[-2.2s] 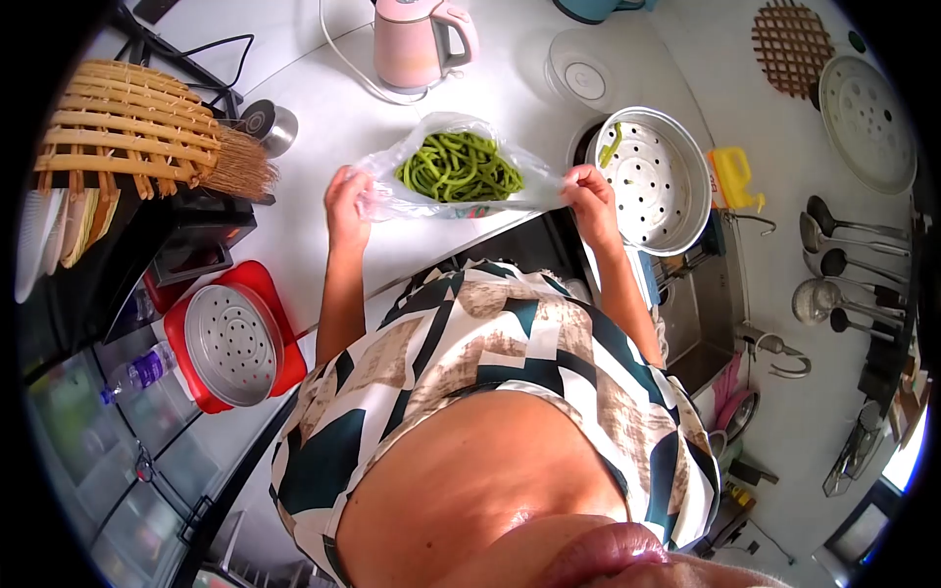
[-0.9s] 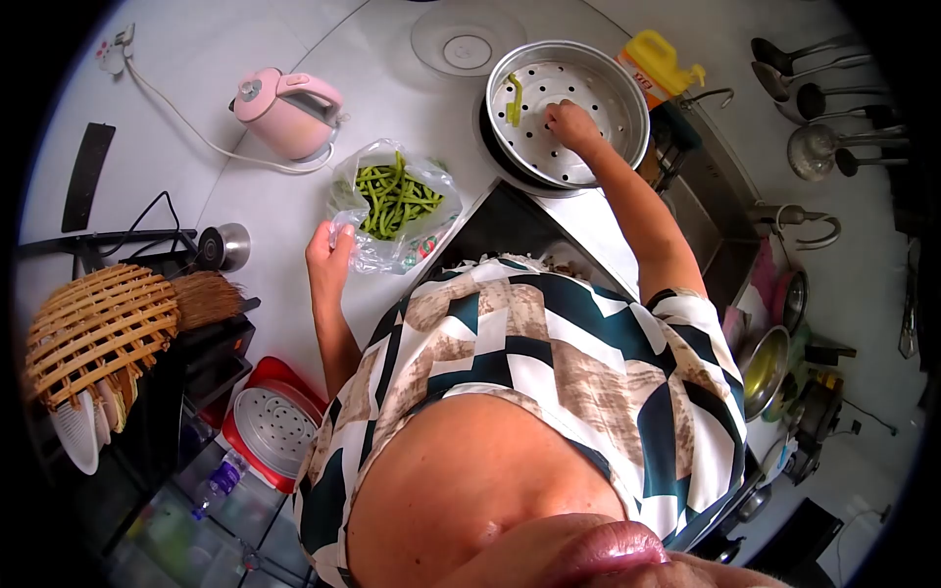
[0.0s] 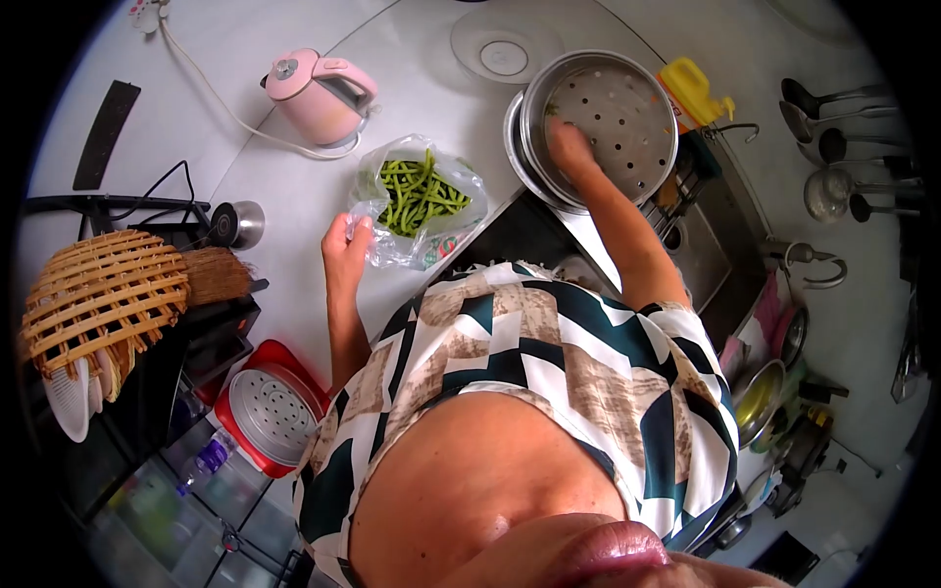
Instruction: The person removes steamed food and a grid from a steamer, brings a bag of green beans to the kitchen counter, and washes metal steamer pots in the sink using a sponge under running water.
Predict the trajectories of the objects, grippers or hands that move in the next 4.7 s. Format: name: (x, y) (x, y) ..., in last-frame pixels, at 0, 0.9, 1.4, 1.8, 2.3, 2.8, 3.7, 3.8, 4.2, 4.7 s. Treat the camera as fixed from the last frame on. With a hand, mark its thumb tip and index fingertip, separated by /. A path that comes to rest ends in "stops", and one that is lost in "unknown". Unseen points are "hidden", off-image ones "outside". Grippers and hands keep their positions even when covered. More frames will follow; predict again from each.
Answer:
clear plastic bag of green beans: (418, 201) (403, 202) (414, 190) (412, 185) (395, 199) (417, 179) (401, 190) (396, 193) (390, 199) (412, 182)
perforated metal steamer basket: (598, 129) (602, 134) (601, 131) (602, 132) (559, 141) (608, 127) (583, 130) (586, 133) (586, 133) (597, 124)
single long green bean: (551, 109) (551, 109) (534, 122) (494, 142) (414, 190) hidden hidden hidden hidden hidden
left hand: (366, 221)/(367, 227) (338, 222)/(345, 221) (340, 209)/(346, 212) (346, 198)/(351, 201) (346, 207)/(351, 207) (343, 190)/(349, 192) (341, 203)/(344, 203) (341, 202)/(346, 201) (325, 207)/(334, 198) (325, 196)/(333, 186)
right hand: (555, 137)/(554, 129) (547, 100)/(548, 92) (538, 123)/(538, 121) (546, 126)/(548, 117) (419, 146)/(415, 137) (548, 132)/(544, 121) (481, 126)/(479, 121) (434, 155)/(430, 146) (462, 199)/(469, 184) (574, 159)/(538, 171)

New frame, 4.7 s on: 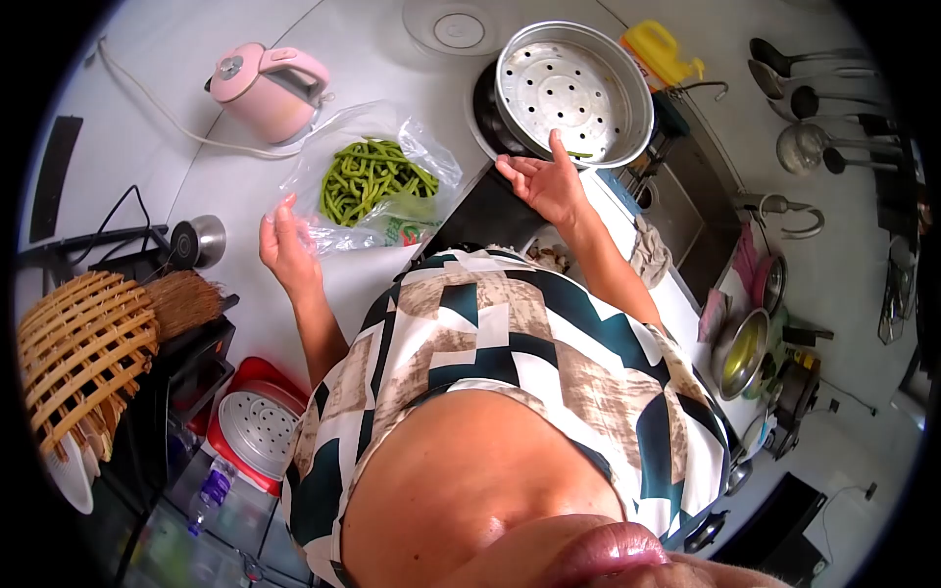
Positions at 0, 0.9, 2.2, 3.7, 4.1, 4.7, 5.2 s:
clear plastic bag of green beans: (376, 179) (374, 181) (373, 188) (374, 197) (374, 200) (379, 199) (382, 200)
perforated metal steamer basket: (573, 96) (574, 93) (671, 215) stops
left hand: (283, 210)/(290, 197) (298, 201)/(307, 194) (314, 207)/(322, 202) (304, 214)/(312, 210) (308, 224)/(316, 220) (299, 238)/(307, 228) (290, 250)/(289, 238)
right hand: (549, 134)/(511, 150) (671, 120)/(680, 120) (550, 128)/(549, 122) (529, 97)/(529, 95) (527, 133)/(534, 134) (452, 110)/(453, 111) (371, 158)/(361, 153)

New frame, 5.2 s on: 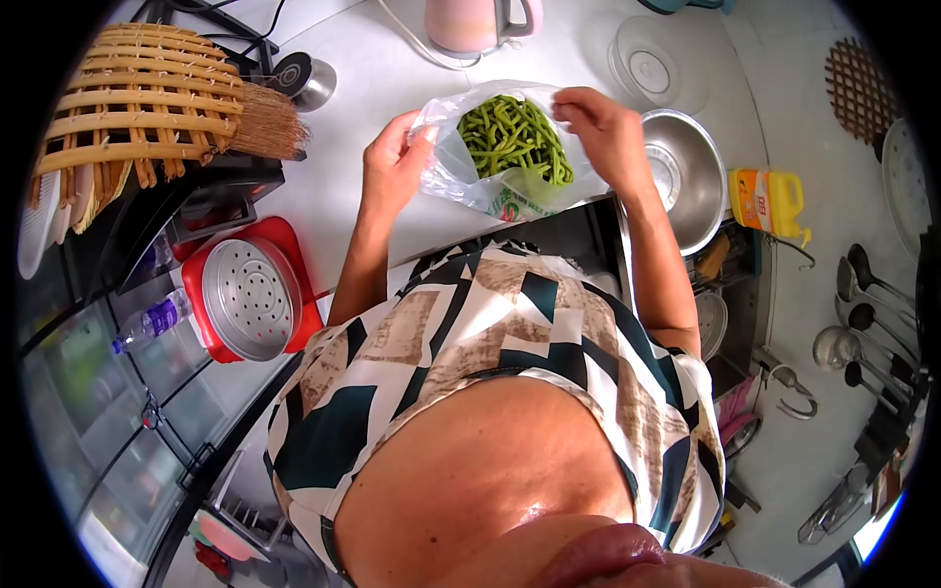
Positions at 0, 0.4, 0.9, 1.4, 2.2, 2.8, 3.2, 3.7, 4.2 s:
clear plastic bag of green beans: (509, 148) (517, 128) (526, 147) (512, 153) (542, 124) stops
stainless steel bowl: (672, 182) (676, 169) (690, 184) (690, 184) (690, 184) (747, 295) (753, 345) (740, 345) (725, 336)
left hand: (432, 131)/(434, 119) (414, 88)/(408, 80) (508, 127)/(502, 115) (444, 127)/(444, 118) (704, 246)/(685, 239) (727, 321)/(723, 305) (737, 350)/(735, 338) (726, 345)/(720, 338) (707, 337)/(698, 331)
right hand: (568, 111)/(560, 100) (678, 192)/(664, 198) (783, 204)/(754, 173) (669, 88)/(606, 71) (727, 352)/(724, 348) (777, 376)/(771, 372) (776, 367)/(775, 364) (762, 371)/(760, 366) (740, 263)/(750, 256)

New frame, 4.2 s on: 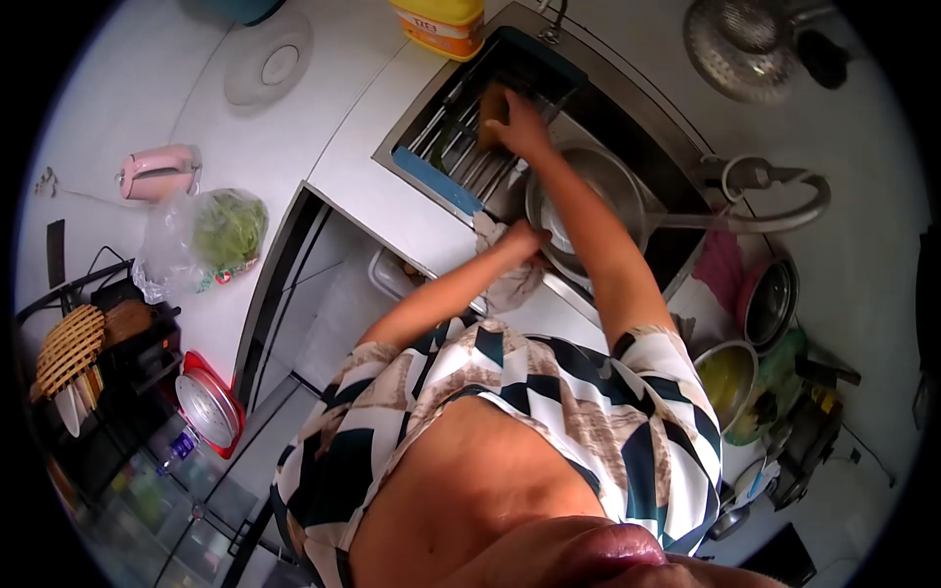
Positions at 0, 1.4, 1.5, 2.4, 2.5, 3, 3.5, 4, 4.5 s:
perforated metal steamer basket: (507, 188) (507, 188) (507, 188) (507, 188) (507, 188) (507, 188) (507, 188) (507, 188) (599, 202)
stainless steel bowl: (587, 212) (601, 198) (602, 199) (607, 204) (602, 194) (633, 180) (519, 117) (375, 131) (375, 131)
yellow-brown sponge: (493, 115) (541, 184) (553, 220) (562, 164) (543, 170) (626, 207) (622, 243) (599, 258) (635, 260)
left hand: (549, 235)/(544, 233) (553, 225)/(553, 222) (551, 226)/(550, 219) (559, 228)/(562, 217) (557, 224)/(561, 210) (564, 210)/(567, 167) (443, 175)/(416, 138) (410, 195)/(417, 193) (564, 202)/(548, 179)
right hand: (493, 118)/(506, 95) (560, 194)/(558, 180) (570, 229)/(565, 219) (587, 148)/(595, 144) (555, 174)/(557, 163) (639, 224)/(642, 216) (638, 229)/(646, 235) (610, 242)/(613, 249) (644, 254)/(655, 248)

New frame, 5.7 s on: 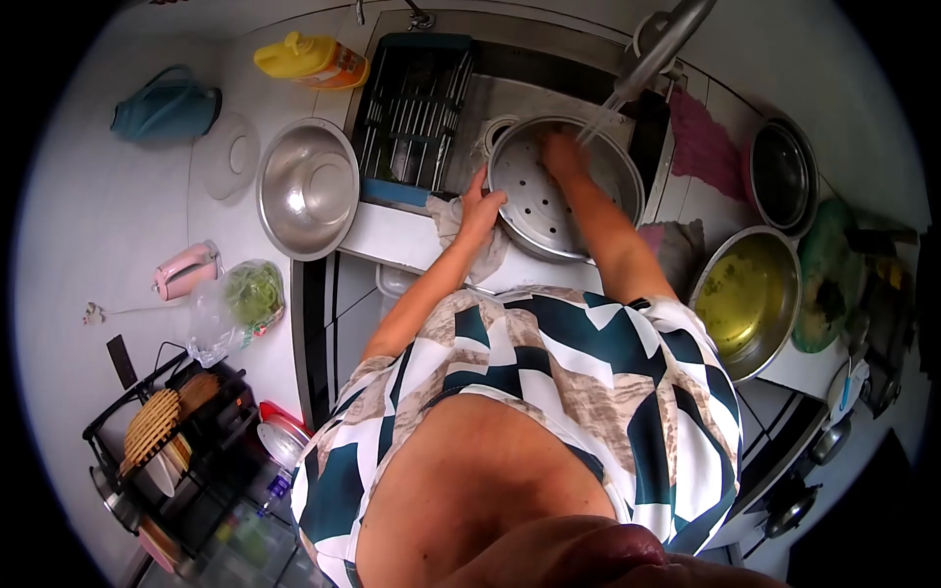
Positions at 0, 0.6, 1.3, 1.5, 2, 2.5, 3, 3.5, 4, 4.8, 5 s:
perforated metal steamer basket: (565, 188) (556, 178) (552, 185) (548, 182) (536, 188) (504, 155) (493, 145) (500, 121) (525, 129) (537, 142) (534, 141)
yellow-brown sponge: (548, 137) (509, 145) (524, 149) (497, 164) (535, 148) (536, 136) (492, 202) (474, 179) (517, 176) (538, 168) (500, 192)
left hand: (501, 198)/(489, 169) (498, 199)/(492, 167) (496, 200)/(492, 170) (493, 201)/(488, 169) (490, 204)/(482, 171) (471, 175)/(451, 144) (460, 149)/(449, 118) (445, 141)/(422, 123) (474, 140)/(463, 104) (478, 156)/(468, 120) (476, 151)/(468, 116)
right hand: (543, 140)/(544, 138) (514, 153)/(507, 140) (527, 155)/(514, 143) (507, 173)/(491, 166) (532, 147)/(527, 140) (541, 140)/(532, 126) (504, 185)/(502, 172) (462, 177)/(449, 169) (517, 188)/(512, 181) (537, 175)/(536, 170) (501, 195)/(491, 193)

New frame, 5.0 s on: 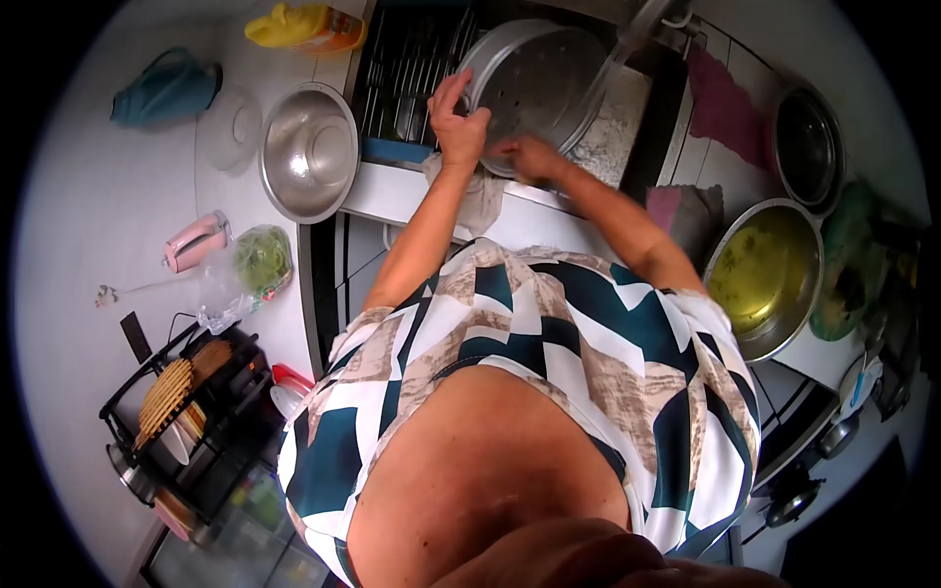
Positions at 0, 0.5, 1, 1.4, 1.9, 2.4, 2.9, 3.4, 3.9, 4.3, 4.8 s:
perforated metal steamer basket: (532, 97) (527, 91) (532, 97) (537, 83) (555, 76) (559, 121) (518, 101) (548, 86) (539, 99) (552, 112) (555, 121)
yellow-brown sponge: (510, 153) (556, 123) (546, 130) (551, 57) (580, 138) (630, 145) (625, 124) (601, 109) (577, 94) (580, 84) (581, 124)
left hand: (479, 111)/(469, 74) (472, 113)/(455, 76) (485, 123)/(465, 84) (488, 121)/(466, 81) (504, 103)/(506, 65) (496, 123)/(471, 104) (459, 96)/(475, 108) (474, 80)/(492, 99) (497, 86)/(501, 102) (547, 92)/(536, 99) (509, 96)/(500, 109)
right hand: (511, 156)/(501, 154) (550, 130)/(550, 124) (543, 141)/(542, 137) (548, 51)/(554, 36) (580, 122)/(577, 109) (633, 127)/(623, 117) (629, 101)/(642, 92) (611, 86)/(615, 76) (576, 83)/(583, 67) (585, 100)/(582, 80) (622, 79)/(617, 76)

